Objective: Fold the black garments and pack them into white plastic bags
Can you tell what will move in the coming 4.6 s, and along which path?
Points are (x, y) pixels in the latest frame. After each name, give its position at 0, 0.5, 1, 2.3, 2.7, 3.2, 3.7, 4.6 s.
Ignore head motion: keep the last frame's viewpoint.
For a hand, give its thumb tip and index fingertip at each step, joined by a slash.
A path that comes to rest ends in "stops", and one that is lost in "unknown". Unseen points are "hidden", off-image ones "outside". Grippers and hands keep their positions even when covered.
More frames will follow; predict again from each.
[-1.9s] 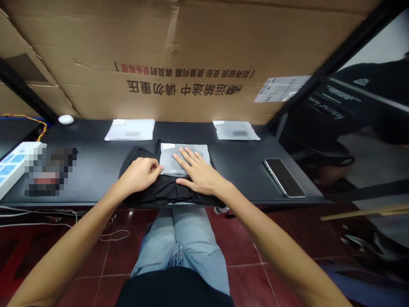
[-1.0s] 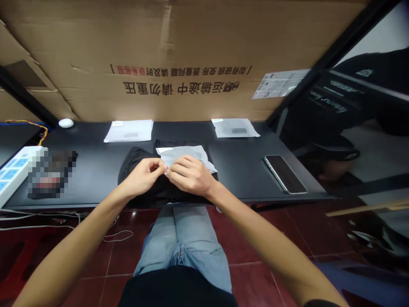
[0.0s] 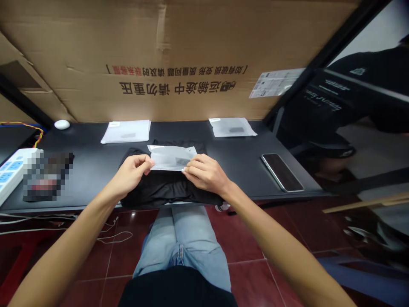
white plastic bag: (173, 158) (167, 158) (166, 156) (230, 125) stops
black garment: (167, 184) (167, 184) (167, 184) (167, 184) (167, 184) (168, 174) (168, 173) (173, 177)
left hand: (154, 160)/(148, 171) (142, 158)/(139, 166) (147, 151)/(143, 161) (168, 174)/(169, 164) (165, 164)/(166, 158) (158, 143)/(157, 141) (153, 146)/(158, 141) (162, 171)/(169, 157)
right hand: (185, 171)/(186, 175) (197, 169)/(199, 175) (195, 167)/(191, 163) (230, 134)/(222, 123) (221, 126)/(216, 121) (200, 140)/(199, 139) (207, 145)/(206, 143) (197, 174)/(189, 157)

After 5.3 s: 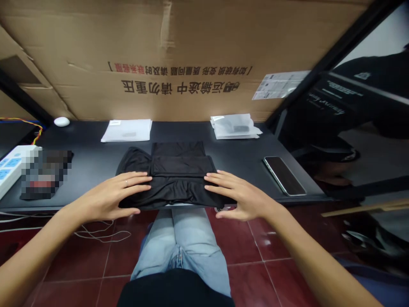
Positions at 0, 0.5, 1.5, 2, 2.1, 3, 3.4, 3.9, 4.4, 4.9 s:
black garment: (175, 180) (174, 180) (173, 164) (172, 165) (170, 165) (166, 162) (166, 162) (187, 168) (177, 166) (175, 165)
left hand: (137, 208)/(153, 187) (121, 199)/(130, 195) (133, 154)/(130, 156) (134, 156)/(123, 151) (132, 159)/(123, 157) (126, 160)/(119, 163) (130, 150)/(125, 153) (184, 161)/(178, 157) (169, 169)/(161, 164) (163, 162)/(153, 166)
right hand: (217, 214)/(204, 187) (221, 190)/(213, 188) (214, 149)/(216, 155) (209, 153)/(209, 143) (199, 168)/(196, 147) (155, 194)/(153, 166) (154, 194)/(151, 167) (196, 166)/(189, 167) (187, 180)/(178, 169) (187, 182)/(179, 169)

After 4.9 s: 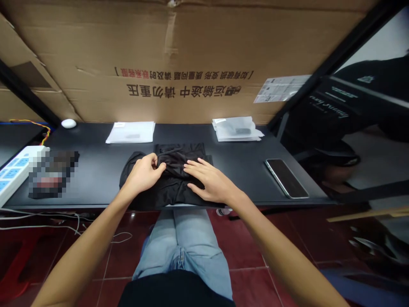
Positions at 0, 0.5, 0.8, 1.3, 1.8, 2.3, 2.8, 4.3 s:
black garment: (177, 166) (178, 163) (182, 166) (177, 166) (178, 165) (182, 161) (186, 168) (176, 178)
white plastic bag: (132, 132) (132, 132) (132, 132) (132, 132) (132, 132) (132, 132) (133, 131) (177, 157)
left hand: (165, 163)/(156, 167) (168, 158)/(155, 148) (181, 175)/(177, 164) (171, 162)/(163, 167) (179, 158)/(178, 156) (161, 147)/(162, 147) (127, 141)/(131, 139) (165, 166)/(172, 164)
right hand: (189, 184)/(181, 170) (167, 197)/(158, 174) (192, 175)/(185, 175) (197, 172)/(182, 171) (184, 187)/(182, 169) (194, 162)/(181, 160) (199, 173)/(179, 158) (179, 181)/(165, 176)

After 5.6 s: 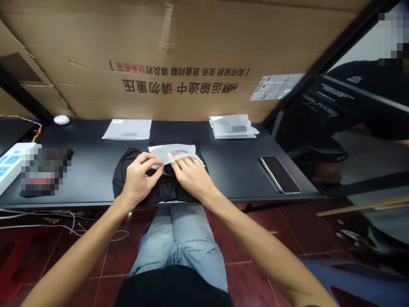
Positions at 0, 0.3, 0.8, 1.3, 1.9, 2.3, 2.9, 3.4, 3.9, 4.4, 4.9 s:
white plastic bag: (174, 155) (174, 156) (175, 159) (174, 160) (174, 160) (169, 160) (161, 158) (161, 157) (204, 123) (235, 119) (235, 121)
left hand: (161, 165)/(164, 164) (161, 169)/(161, 166) (152, 167)/(145, 180) (153, 170)/(145, 180) (155, 168)/(144, 181) (151, 168)/(138, 178) (145, 158)/(135, 173) (134, 151)/(127, 165) (176, 167)/(178, 171) (167, 179)/(171, 164) (165, 173)/(166, 160)
right hand: (176, 168)/(168, 156) (175, 171)/(168, 160) (161, 171)/(158, 150) (160, 174)/(156, 165) (159, 178)/(158, 179) unknown

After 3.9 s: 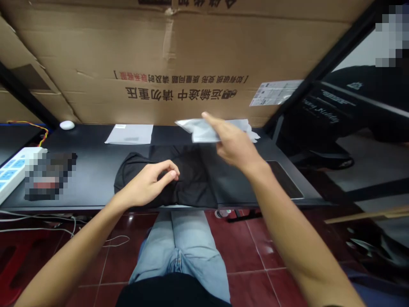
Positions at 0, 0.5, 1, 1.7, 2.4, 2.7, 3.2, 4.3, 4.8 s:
white plastic bag: (203, 130) (235, 125) stops
black garment: (176, 182) (176, 182) (176, 182) (168, 175) (169, 180) (171, 182) (171, 182) (168, 175) (163, 173)
left hand: (176, 172)/(178, 176) (168, 183)/(172, 169) (166, 178)/(167, 165) (153, 146)/(154, 145) (150, 170)/(150, 168) (153, 172)/(157, 167) (158, 181)/(165, 163) (132, 172)/(129, 177) (129, 167)/(120, 163)
right hand: (220, 142)/(205, 113) (237, 131)/(228, 118) (226, 133)/(228, 121) (192, 146)/(193, 143) (207, 169)/(201, 169) (199, 175)/(195, 170) (191, 189)/(186, 164) (207, 171)/(217, 180) (195, 178)/(194, 159)

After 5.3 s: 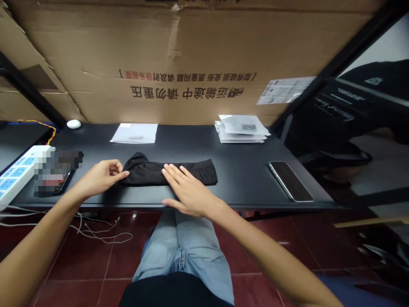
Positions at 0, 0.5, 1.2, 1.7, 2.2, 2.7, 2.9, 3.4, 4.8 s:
black garment: (165, 172) (165, 168) (172, 167) (171, 168) (168, 166) (176, 168) (174, 168) (177, 169) (185, 175)
white plastic bag: (135, 133) (135, 133) (135, 133) (135, 133) (135, 133) (135, 133) (135, 133) (135, 133) (155, 144)
left hand: (130, 173)/(122, 174) (146, 154)/(139, 150) (153, 174)/(153, 164) (155, 167)/(147, 170) (163, 160)/(156, 149) (179, 177)/(174, 157) (166, 162)/(158, 166) (178, 166)/(171, 166) (150, 151)/(151, 150)
right hand: (163, 200)/(161, 171) (145, 192)/(147, 173) (172, 187)/(168, 172) (163, 199)/(165, 174) (178, 183)/(176, 173) (190, 178)/(180, 168) (191, 178)/(181, 172) (192, 188)/(183, 181) (200, 177)/(177, 166)

